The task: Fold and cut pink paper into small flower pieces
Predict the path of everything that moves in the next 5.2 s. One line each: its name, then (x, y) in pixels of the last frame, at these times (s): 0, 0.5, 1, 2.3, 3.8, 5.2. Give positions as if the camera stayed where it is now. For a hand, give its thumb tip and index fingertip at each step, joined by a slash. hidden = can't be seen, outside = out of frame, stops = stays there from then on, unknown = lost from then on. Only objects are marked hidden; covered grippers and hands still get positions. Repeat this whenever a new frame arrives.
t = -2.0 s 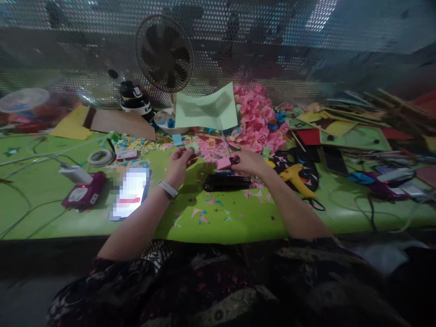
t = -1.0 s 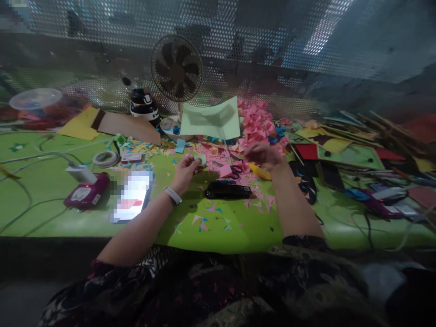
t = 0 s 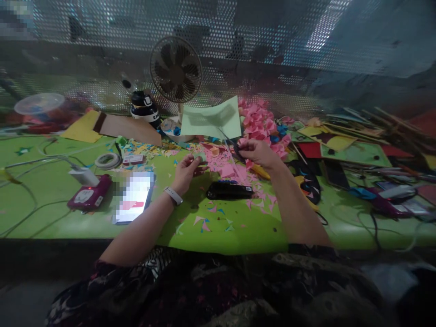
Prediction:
black-handled scissors: (232, 144) (220, 164) (219, 163) (220, 161) (221, 164) (231, 151)
left hand: (204, 156)/(198, 160) (201, 152)/(195, 158) (206, 157)/(200, 161) (204, 156)/(198, 158) (202, 154)/(200, 155) (199, 167)/(202, 151)
right hand: (235, 154)/(238, 151) (220, 170)/(223, 169) (219, 171)/(222, 170) (221, 168)/(225, 168) (220, 168)/(226, 171) (233, 159)/(239, 162)

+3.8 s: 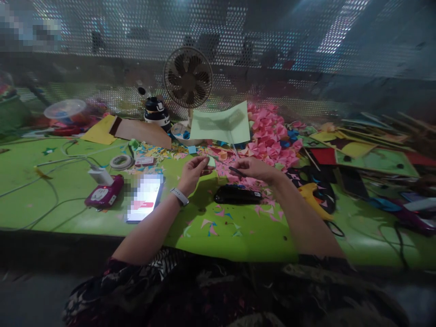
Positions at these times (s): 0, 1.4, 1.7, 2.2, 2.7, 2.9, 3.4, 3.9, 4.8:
black-handled scissors: (230, 168) (239, 156) (238, 158) (239, 159) (238, 157) (239, 159) (240, 162) (240, 167) (240, 167)
small light green paper piece: (211, 162) (208, 169) (207, 167) (208, 173) (207, 169) (208, 169) (209, 168) (206, 168) (210, 171)
left hand: (212, 158)/(208, 159) (208, 171)/(210, 155) (211, 167)/(212, 158) (210, 173)/(211, 164) (213, 166)/(209, 165) (214, 165)/(210, 166) (211, 169)/(209, 163) (213, 170)/(209, 166) (212, 173)/(210, 168)
right hand: (228, 173)/(234, 176) (242, 164)/(247, 167) (242, 166)/(248, 167) (245, 165)/(248, 164) (244, 165)/(248, 160) (244, 166)/(248, 164) (242, 164)/(246, 163) (235, 167)/(233, 164) (250, 165)/(243, 159)

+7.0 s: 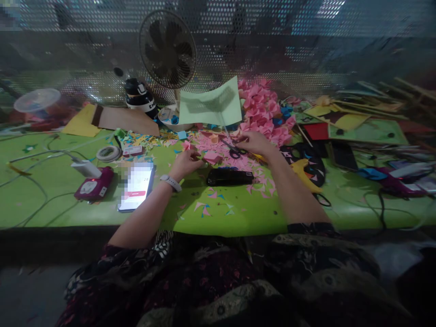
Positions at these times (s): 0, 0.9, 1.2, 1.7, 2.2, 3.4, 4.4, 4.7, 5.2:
small folded pink paper piece: hidden hidden hidden hidden (252, 143) (241, 141) (208, 145) stops
left hand: (202, 162)/(200, 158) (194, 156)/(193, 153) (196, 157)/(195, 155) (198, 158)/(198, 157) (200, 159)/(199, 157) (202, 159)/(201, 159) (207, 148)/(206, 149) (203, 143)/(207, 143) (208, 145)/(210, 146)
right hand: (236, 145)/(236, 143) (238, 153)/(234, 148) (245, 158)/(247, 158) (244, 159)/(243, 157) (256, 128)/(250, 127) (247, 151)/(242, 148) (214, 151)/(212, 151) (211, 142)/(215, 144) (210, 142)/(214, 144)

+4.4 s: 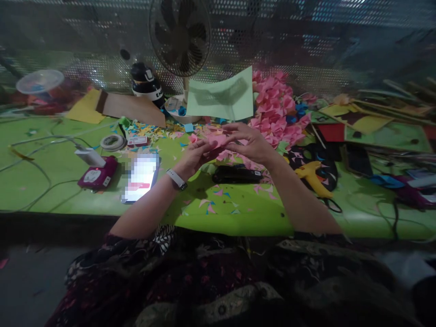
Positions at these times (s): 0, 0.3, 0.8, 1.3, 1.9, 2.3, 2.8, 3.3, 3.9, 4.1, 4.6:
left hand: (215, 144)/(215, 144) (213, 138)/(217, 138) (218, 140)/(220, 142) (219, 141)/(220, 140) (222, 144)/(220, 146) (223, 146)/(219, 150) (222, 144)/(218, 150) (222, 142)/(217, 150) (223, 151)/(221, 154) (222, 151)/(221, 154) (219, 139)/(217, 145)
right hand: (223, 147)/(221, 147) (221, 137)/(225, 139) (220, 137)/(224, 139) (220, 138)/(224, 140) (219, 140)/(227, 145) (217, 145)/(230, 149) (222, 141)/(229, 149) (219, 143)/(226, 149) (216, 148)/(227, 155) (216, 147)/(228, 154) (217, 139)/(226, 147)

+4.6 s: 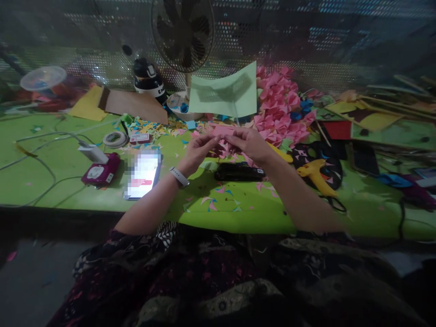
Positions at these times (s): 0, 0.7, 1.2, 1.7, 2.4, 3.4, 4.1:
small folded pink paper piece: (223, 133) (219, 133) (218, 136) (218, 139) (221, 140) (221, 142) (221, 148)
left hand: (222, 136)/(220, 142) (215, 131)/(211, 139) (219, 136)/(214, 145) (223, 138)/(218, 146) (224, 145)/(226, 147) (223, 146)/(225, 148) (225, 150)/(222, 153)
right hand: (219, 136)/(229, 144) (226, 141)/(226, 136) (223, 145)/(218, 146) (218, 144)/(221, 143) (218, 143)/(226, 142) (220, 144)/(226, 144) (218, 142)/(229, 149)

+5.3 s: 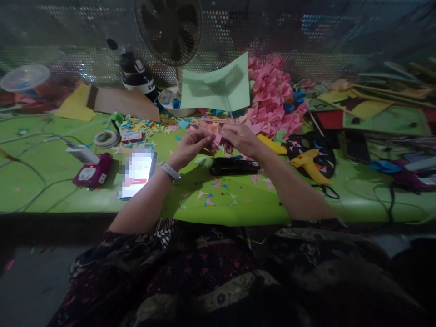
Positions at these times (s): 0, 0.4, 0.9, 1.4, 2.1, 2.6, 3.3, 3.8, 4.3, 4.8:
black-handled scissors: hidden hidden (235, 136) (234, 135) (241, 113) (230, 110) (221, 118) (229, 114) (220, 129) (221, 131)
small folded pink paper piece: (216, 137) (214, 137) (205, 131) (206, 136) (205, 133) (207, 129) (213, 136) (202, 129) (201, 124) (202, 124)
left hand: (217, 134)/(212, 141) (219, 140)/(213, 145) (209, 127)/(205, 135) (211, 131)/(208, 138) (211, 131)/(208, 137) (210, 131)/(208, 133) (216, 135)/(215, 138) (208, 126)/(207, 132) (204, 123)/(204, 127) (203, 122)/(203, 126)
right hand: (214, 131)/(223, 142) (215, 134)/(224, 141) (244, 128)/(249, 131) (241, 139)/(238, 133) (241, 121)/(248, 117) (233, 126)/(232, 122) (222, 138)/(218, 134) (227, 136)/(225, 128) (219, 144)/(226, 135) (218, 145)/(225, 138)

